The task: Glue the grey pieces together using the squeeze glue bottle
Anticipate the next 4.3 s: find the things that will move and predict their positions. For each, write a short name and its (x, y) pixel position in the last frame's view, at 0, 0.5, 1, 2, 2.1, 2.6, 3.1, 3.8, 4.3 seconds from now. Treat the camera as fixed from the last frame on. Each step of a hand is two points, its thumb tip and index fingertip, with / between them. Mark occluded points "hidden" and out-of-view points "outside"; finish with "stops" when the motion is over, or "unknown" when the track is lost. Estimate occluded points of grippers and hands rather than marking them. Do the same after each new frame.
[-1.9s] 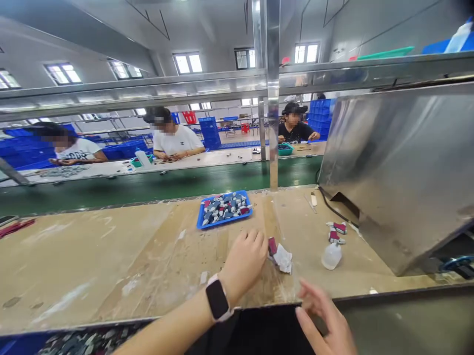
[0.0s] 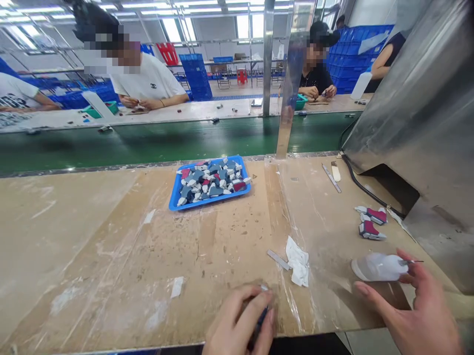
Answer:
translucent squeeze glue bottle: (378, 267) (384, 285) (369, 288) (332, 294) (327, 295) (310, 296) (330, 304) (342, 303) (339, 305)
grey and maroon plastic piece: (264, 306) (260, 289) (263, 295) (265, 295) (266, 295) (265, 295) (265, 299) (272, 308) (270, 303)
left hand: (264, 312)/(269, 298) (251, 298)/(257, 296) (250, 313)/(266, 312) (249, 317)/(268, 309) (251, 317)/(267, 310) (257, 316)/(268, 314) (256, 316)/(269, 317) (269, 323)/(274, 314) (261, 309)/(268, 311)
right hand: (357, 278)/(388, 255) (360, 286)/(370, 269) (374, 292)/(356, 273) (334, 312)/(329, 293) (326, 314)/(322, 293) (312, 308)/(311, 289) (341, 311)/(330, 292) (329, 294)/(321, 284) (316, 307)/(315, 291)

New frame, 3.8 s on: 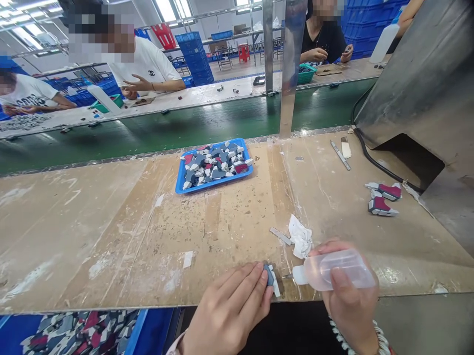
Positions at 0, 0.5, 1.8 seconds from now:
translucent squeeze glue bottle: (335, 271) (325, 276) (349, 340)
left hand: (267, 289)/(272, 282) (260, 278)/(267, 279) (256, 275)/(268, 281)
right hand: (326, 265)/(319, 257) (311, 276)/(312, 263) (312, 340)/(340, 309)

